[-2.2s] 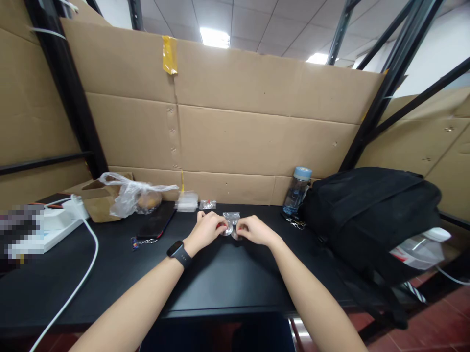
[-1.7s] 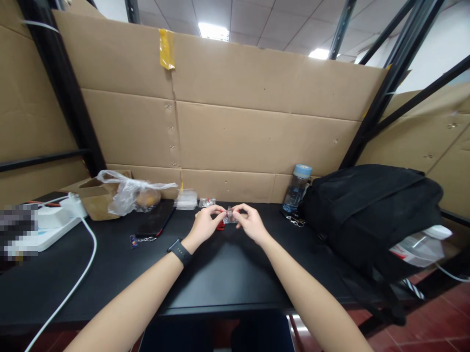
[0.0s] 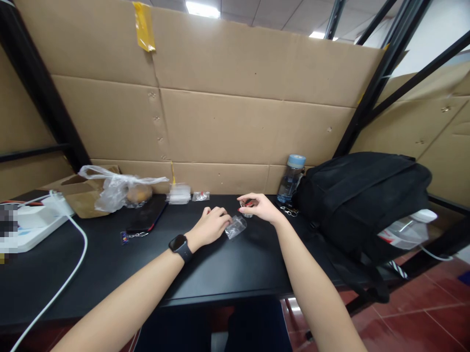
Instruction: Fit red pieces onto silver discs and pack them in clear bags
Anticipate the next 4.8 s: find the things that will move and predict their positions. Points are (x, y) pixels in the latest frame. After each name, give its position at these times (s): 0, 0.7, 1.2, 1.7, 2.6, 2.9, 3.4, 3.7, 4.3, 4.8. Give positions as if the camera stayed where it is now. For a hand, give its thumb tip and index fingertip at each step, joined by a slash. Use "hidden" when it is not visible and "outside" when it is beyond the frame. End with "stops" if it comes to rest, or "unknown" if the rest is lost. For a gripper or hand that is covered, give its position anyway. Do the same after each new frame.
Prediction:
silver disc with red piece: (247, 204) (256, 220) (250, 222) (244, 218) hidden hidden hidden hidden hidden hidden
silver disc with red piece: (249, 204) (258, 220) (251, 222) (245, 218) hidden hidden hidden hidden hidden hidden
small clear zip bag: (235, 228) (242, 223) (238, 222) (241, 223) (233, 216) (233, 213) (236, 221) (234, 220) (229, 211) (227, 200)
left hand: (228, 223)/(232, 224) (240, 245)/(246, 235) (240, 245)/(248, 237) (239, 246)/(248, 238) (225, 218)/(228, 219) (224, 217)/(228, 213) (231, 228)/(235, 225) (229, 227)/(234, 223) (221, 212)/(224, 211) (201, 212)/(203, 212)
right hand: (240, 211)/(237, 202) (257, 235)/(249, 222) (250, 237)/(249, 227) (245, 227)/(244, 216) (242, 219)/(243, 219) (242, 217)/(244, 211) (240, 232)/(235, 220) (243, 226)/(234, 218) (232, 216)/(234, 213) (233, 202)/(233, 200)

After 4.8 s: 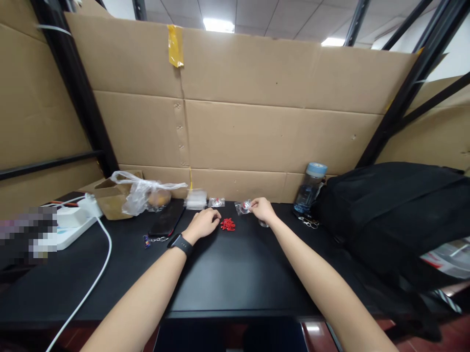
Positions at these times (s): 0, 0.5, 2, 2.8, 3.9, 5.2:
small clear zip bag: (244, 207) (231, 202) stops
silver disc with red piece: hidden hidden (239, 212) (237, 216) (246, 234) (249, 244)
left hand: (218, 219)/(220, 219) (230, 230)/(232, 226) (237, 215)/(237, 215) (235, 218)/(236, 219) (222, 210)/(226, 206) (219, 203)/(219, 204)
right hand: (250, 210)/(250, 208) (238, 202)/(242, 201) (241, 223)/(241, 208) (240, 221)/(241, 220) (250, 229)/(250, 231) (267, 224)/(264, 219)

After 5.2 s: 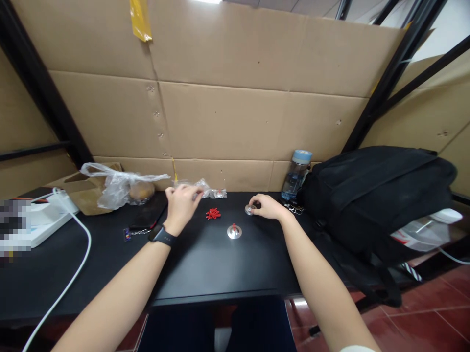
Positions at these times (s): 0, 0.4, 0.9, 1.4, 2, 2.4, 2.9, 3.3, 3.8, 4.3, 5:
small clear zip bag: (201, 187) (233, 206) (228, 206) (230, 203) stops
silver disc: (250, 209) (250, 209) (250, 208) (250, 209) (249, 209) (250, 208) (235, 200) (223, 202) (222, 201) (224, 204) (225, 208)
left hand: (202, 193)/(202, 194) (233, 212)/(234, 214) (230, 213)/(229, 205) (220, 210)/(228, 205) (208, 210)/(209, 208) (209, 208)/(209, 209) (217, 203)/(219, 203) (220, 203)/(221, 204) (220, 203)/(221, 203) (220, 204)/(223, 204) (226, 213)/(227, 212)
right hand: (252, 211)/(250, 207) (252, 213)/(250, 210) (250, 215)/(246, 202) (252, 217)/(246, 205) (252, 214)/(246, 208) (253, 212)/(247, 205) (233, 209)/(231, 196) (221, 211)/(223, 198) (224, 205)/(226, 206) (228, 208)/(227, 209) (227, 209)/(228, 211)

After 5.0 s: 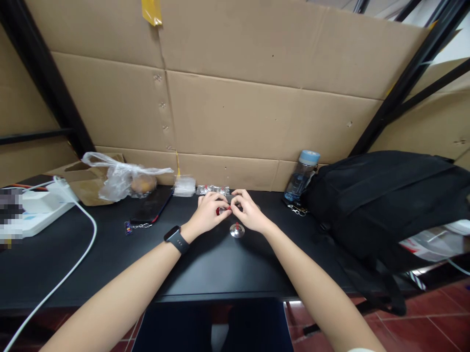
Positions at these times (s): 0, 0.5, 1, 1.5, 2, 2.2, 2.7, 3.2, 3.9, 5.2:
silver disc with red piece: (236, 231) (235, 231) (232, 197) (228, 201) (250, 187) (252, 189) (244, 217) (254, 218) (243, 217) (236, 210)
small clear zip bag: (233, 199) (233, 199) (233, 199) (233, 199) (233, 199) (235, 201) (238, 207) (237, 213) (235, 212) (236, 206)
silver disc: (229, 206) (227, 211) (226, 196) (226, 201) (248, 187) (251, 189) (243, 217) (253, 218) (242, 217) hidden
small red piece: hidden (225, 208) (222, 196) (223, 201) (245, 185) (246, 187) hidden hidden hidden hidden
left hand: (231, 211)/(231, 210) (227, 207)/(229, 210) (223, 196)/(223, 196) (226, 200)/(227, 200) (232, 212)/(234, 206) (233, 216)/(234, 206) (237, 222)/(241, 218) (236, 234)/(243, 231) (235, 237)/(245, 233) (227, 210)/(226, 206)
right hand: (232, 207)/(232, 209) (237, 232)/(238, 232) (237, 198)/(238, 198) (231, 203)/(231, 194) (251, 188)/(250, 179) (254, 187)/(253, 181) (249, 230)/(238, 217) (253, 232)/(254, 223) (248, 226)/(244, 214) (246, 210)/(246, 204)

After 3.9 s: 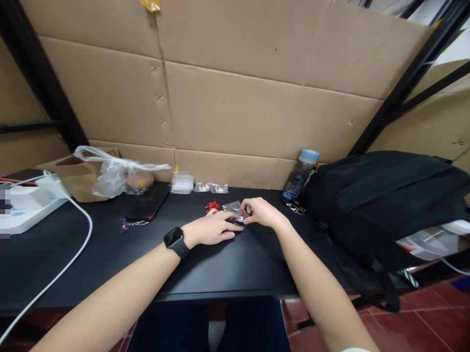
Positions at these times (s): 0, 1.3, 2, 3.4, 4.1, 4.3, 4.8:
silver disc with red piece: (242, 215) (235, 208) (236, 215) (235, 219) (236, 219) (237, 221) (235, 216)
small clear zip bag: (234, 210) (235, 204) (235, 214) (235, 218) (237, 218) (237, 220) (235, 215)
left hand: (234, 235)/(244, 231) (226, 208)/(225, 204) (225, 220)/(229, 217) (224, 215)/(230, 207) (225, 215)/(231, 209) (228, 218)/(229, 218) (229, 221)/(232, 219)
right hand: (247, 224)/(243, 212) (245, 209)/(245, 202) (245, 222)/(240, 215) (241, 214)/(240, 207) (244, 214)/(240, 209) (243, 216)/(240, 211) (238, 222)/(235, 213)

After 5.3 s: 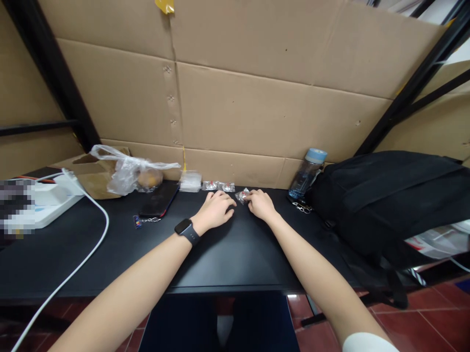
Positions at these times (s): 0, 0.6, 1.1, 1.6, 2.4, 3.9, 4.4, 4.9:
silver disc with red piece: (242, 197) (246, 187) (247, 187) (247, 187) (247, 187) (247, 187) hidden hidden
small clear zip bag: (242, 197) (246, 187) stops
silver disc: hidden hidden (258, 204) (258, 202) (259, 204) (259, 204) (238, 194) (235, 195)
left hand: (233, 210)/(237, 208) (217, 198)/(222, 198) (221, 203)/(222, 204) (221, 199)/(221, 202) (222, 201)/(224, 200) (229, 198)/(228, 201) (231, 197)/(232, 198) (232, 197)/(233, 197)
right hand: (252, 202)/(245, 200) (248, 197)/(244, 191) (258, 211)/(255, 199) (259, 209)/(255, 198) (259, 210)/(258, 200) (260, 208)/(259, 201) (237, 203)/(238, 191) (236, 203)/(238, 192)

